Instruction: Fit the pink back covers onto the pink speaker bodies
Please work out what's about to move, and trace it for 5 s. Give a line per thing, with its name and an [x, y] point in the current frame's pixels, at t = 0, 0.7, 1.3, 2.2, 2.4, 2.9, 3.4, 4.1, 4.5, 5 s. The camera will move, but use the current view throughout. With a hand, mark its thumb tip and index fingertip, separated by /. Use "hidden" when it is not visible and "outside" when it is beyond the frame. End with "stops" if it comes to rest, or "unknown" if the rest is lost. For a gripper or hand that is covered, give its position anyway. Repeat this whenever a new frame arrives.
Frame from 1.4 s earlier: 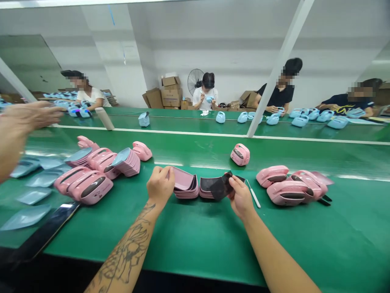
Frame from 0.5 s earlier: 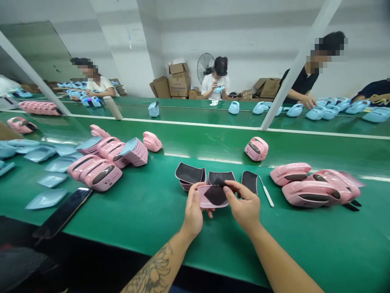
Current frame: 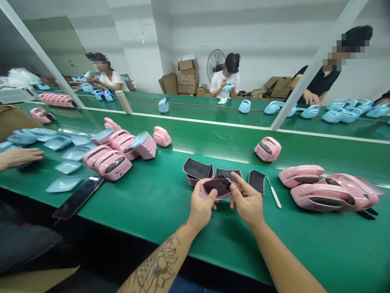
pink back cover: [216, 190] [216, 195] [213, 193] [215, 193] [212, 193] [236, 193] [236, 184] [213, 212] [215, 229] [212, 229]
black mesh liner: [217, 187] [216, 190] [213, 188] [215, 192] [212, 193] [236, 193] [236, 184] [212, 209] hidden hidden
pink speaker body with handle: [162, 137] [162, 137] [162, 137] [162, 137] [162, 137] [162, 137] [167, 163] [175, 206] [195, 227] [191, 228]
left hand: [217, 189]/[212, 182] [211, 187]/[208, 182] [206, 185]/[205, 183] [208, 186]/[206, 184] [205, 187]/[203, 183] [167, 160]/[166, 153] unknown
right hand: [230, 186]/[229, 173] [229, 188]/[230, 189] [223, 191]/[226, 177] [223, 191]/[220, 182] [227, 190]/[218, 181] [255, 182]/[225, 178] [253, 176]/[229, 171] [219, 211]/[209, 191] [210, 240]/[219, 208] [205, 243]/[216, 208]

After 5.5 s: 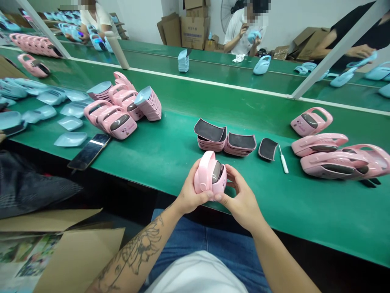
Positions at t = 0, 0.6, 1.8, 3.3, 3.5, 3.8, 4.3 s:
pink back cover: [220, 181] [220, 182] [223, 176] [219, 181] [210, 176] [213, 173] [213, 175]
pink speaker body with handle: [209, 176] [209, 176] [218, 172] [214, 177] [207, 172] [211, 175] [212, 175]
left hand: [215, 194]/[209, 159] [216, 195]/[209, 158] [219, 168]/[222, 165] [214, 174]/[216, 167] [205, 165]/[214, 163] [201, 164]/[216, 162] [200, 165]/[215, 164]
right hand: [214, 193]/[224, 166] [213, 195]/[224, 167] [224, 187]/[221, 160] [217, 190]/[215, 170] [212, 183]/[211, 169] [226, 170]/[229, 166] [229, 174]/[213, 180]

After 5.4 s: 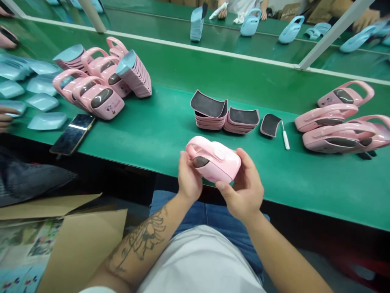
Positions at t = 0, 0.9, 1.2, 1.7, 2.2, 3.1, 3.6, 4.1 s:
pink back cover: [210, 171] [220, 179] [226, 179] [249, 190] [248, 187] [262, 76] [259, 85] [277, 85]
pink speaker body with handle: [214, 160] [219, 169] [223, 168] [250, 178] [249, 175] [269, 71] [264, 82] [283, 81]
pink back cover with black liner: [208, 105] [208, 105] [208, 105] [208, 105] [208, 105] [202, 108] [200, 97] [226, 112]
left hand: [185, 152]/[199, 143] [228, 186]/[218, 155] [225, 194]/[222, 147] [239, 193]/[243, 158] [242, 191]/[242, 158] [189, 100]/[191, 104] [182, 89]/[186, 97] [208, 97]/[214, 100]
right hand: [216, 183]/[236, 151] [226, 181]/[231, 153] [237, 180]/[239, 151] [252, 193]/[261, 164] [249, 188]/[258, 163] [261, 65]/[267, 75] [268, 79]/[277, 77] [245, 113]/[216, 106]

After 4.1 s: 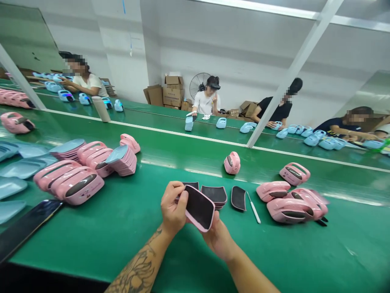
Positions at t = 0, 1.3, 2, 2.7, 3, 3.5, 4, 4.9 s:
pink back cover with black liner: [199, 208] [191, 223] [216, 233] [227, 254] [225, 261] [211, 267] [208, 267] [192, 274]
pink speaker body with handle: [130, 143] [152, 143] [160, 247] [185, 245] [192, 256] [195, 259] [196, 257] [186, 259]
left hand: [185, 193]/[189, 194] [143, 140]/[147, 139] [132, 269]/[156, 263] [184, 261]/[184, 220] [194, 279]/[192, 226] outside/[196, 227] outside/[197, 227] [185, 273]/[196, 234]
right hand: [213, 209]/[191, 200] [204, 208]/[177, 219] [232, 221]/[204, 221] [241, 256]/[223, 236] [224, 271]/[227, 235] [202, 285]/[217, 239] [199, 291]/[214, 239] [201, 286]/[187, 263]

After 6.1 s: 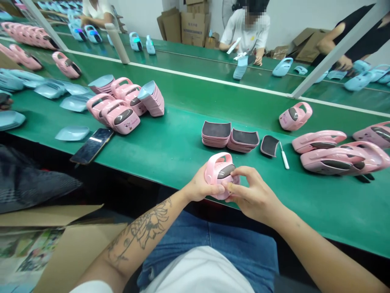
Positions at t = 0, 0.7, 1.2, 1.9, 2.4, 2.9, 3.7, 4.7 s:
pink back cover with black liner: [227, 184] [218, 173] [220, 167] [217, 167] [213, 166] [214, 167] [210, 188] [282, 144]
pink speaker body with handle: [221, 175] [215, 170] [218, 164] [216, 165] [213, 166] [213, 166] [211, 178] [293, 140]
left hand: [224, 191]/[226, 161] [208, 162]/[224, 159] [210, 157]/[220, 154] [207, 155]/[221, 154] [199, 154]/[218, 153] [201, 156]/[217, 154] unknown
right hand: [231, 190]/[223, 189] [225, 182]/[221, 163] [221, 180]/[216, 154] [219, 171]/[222, 154] [231, 164]/[213, 177] [228, 166]/[215, 174] [218, 195]/[225, 169] [288, 145]/[294, 136]

